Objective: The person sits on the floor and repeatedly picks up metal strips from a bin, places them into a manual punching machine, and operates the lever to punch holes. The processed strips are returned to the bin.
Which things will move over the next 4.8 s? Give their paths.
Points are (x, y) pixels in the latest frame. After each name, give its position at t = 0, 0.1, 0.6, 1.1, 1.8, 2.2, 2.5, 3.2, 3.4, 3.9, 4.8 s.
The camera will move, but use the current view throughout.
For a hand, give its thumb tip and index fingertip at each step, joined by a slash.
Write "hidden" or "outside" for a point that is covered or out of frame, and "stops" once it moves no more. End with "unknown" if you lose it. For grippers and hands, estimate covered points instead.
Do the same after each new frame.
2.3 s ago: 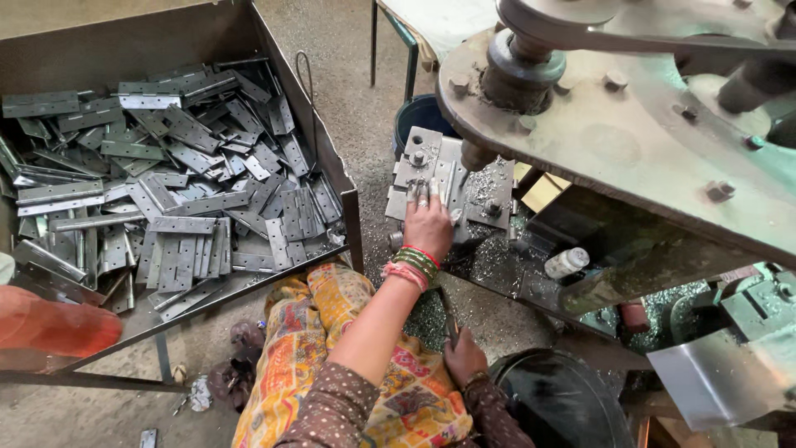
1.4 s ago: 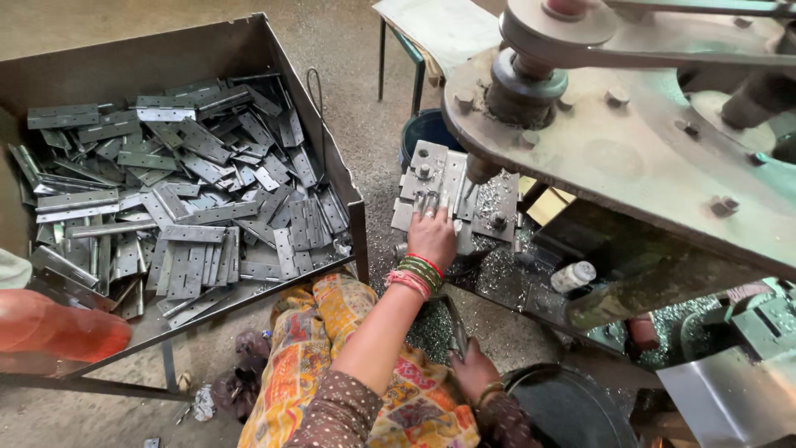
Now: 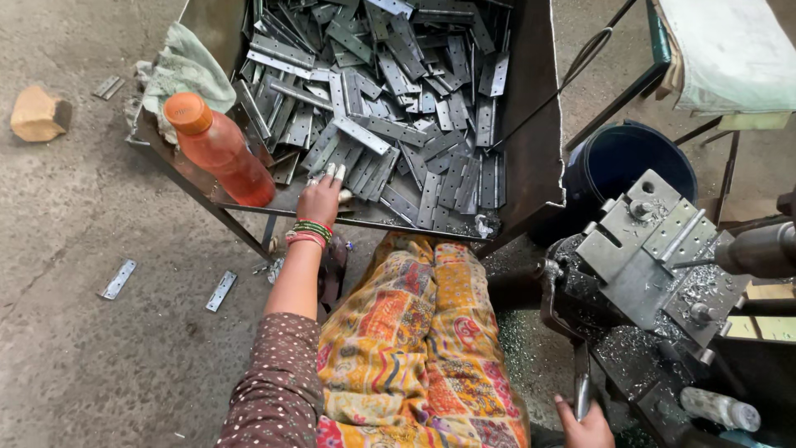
metal machine lever: (581, 380) (581, 378) (553, 359) (544, 353) (523, 351) (522, 350) (537, 350) (539, 352) (517, 354) (540, 354) (542, 353)
perforated steel hinge: (333, 154) (334, 151) (500, 238) (622, 281) (622, 263) (629, 246) (629, 237) (641, 218) (646, 214) (609, 265) (565, 242)
left hand: (339, 189)/(339, 171) (328, 179)/(331, 165) (450, 229)/(449, 213) (584, 304)/(582, 274) (584, 282)/(586, 270) (597, 265)/(596, 254) (595, 267)/(593, 259) (610, 245)/(604, 243) (616, 240)/(613, 236) (575, 306)/(580, 289) (581, 269)/(567, 244)
right hand: (555, 396)/(568, 403) (554, 393)/(567, 401) (534, 374)/(549, 389) (523, 364)/(540, 377) (509, 365)/(526, 364) (507, 363)/(522, 364) (518, 366)/(536, 375) (520, 370)/(531, 380) (504, 363)/(520, 366) (519, 368)/(533, 382) (522, 368)/(533, 382)

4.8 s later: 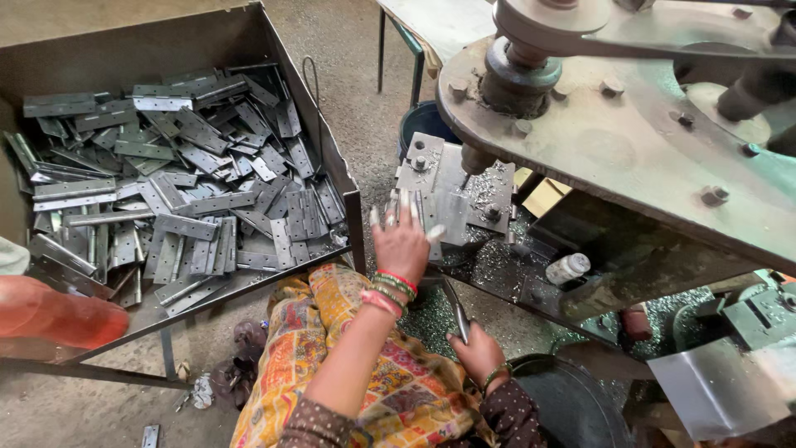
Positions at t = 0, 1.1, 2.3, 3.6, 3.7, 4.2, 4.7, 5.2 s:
metal machine lever: (459, 314) (460, 318) (462, 318) (513, 311) (515, 312) (500, 315) (466, 313) (453, 321)
perforated steel hinge: (418, 218) (452, 193) (454, 172) (455, 163) stops
perforated steel hinge: (185, 227) (185, 227) (185, 227) (185, 238) (183, 239) (245, 214) (444, 215) (451, 207)
left hand: (433, 231)/(415, 218) (444, 224)/(440, 215) (445, 205)/(445, 203) (220, 254)/(214, 248) (213, 251)/(206, 246) (245, 224)/(224, 219) (448, 235)/(430, 225) (447, 235)/(440, 226)
right hand: (450, 335)/(467, 341) (452, 341)/(466, 340) (456, 341)/(468, 340) (499, 338)/(512, 342) (504, 339)/(517, 344) (491, 338)/(512, 347) (458, 332)/(478, 337) (449, 338)/(462, 336)

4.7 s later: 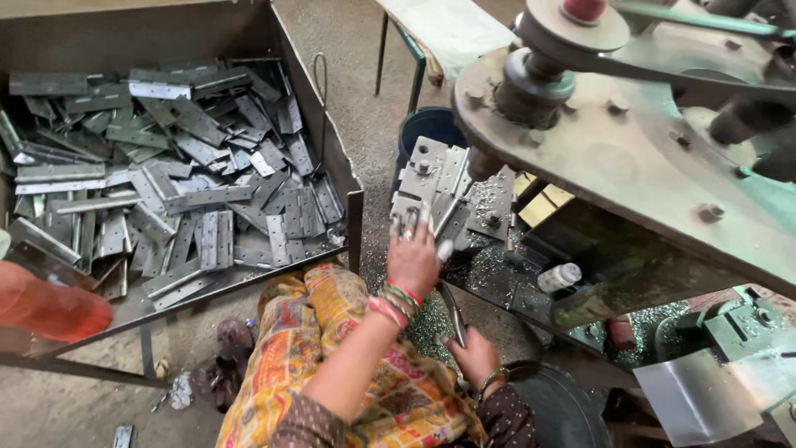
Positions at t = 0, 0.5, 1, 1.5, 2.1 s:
metal machine lever: (455, 319) (441, 326) (452, 322) stops
perforated steel hinge: (445, 220) (450, 213) (451, 201) (451, 192) (453, 179)
left hand: (444, 241)/(426, 230) (442, 240)/(435, 231) (443, 226)/(438, 218) (442, 228)/(440, 220) (440, 218)/(439, 220)
right hand: (446, 338)/(466, 343) (436, 343)/(449, 342) (445, 343)/(460, 346) stops

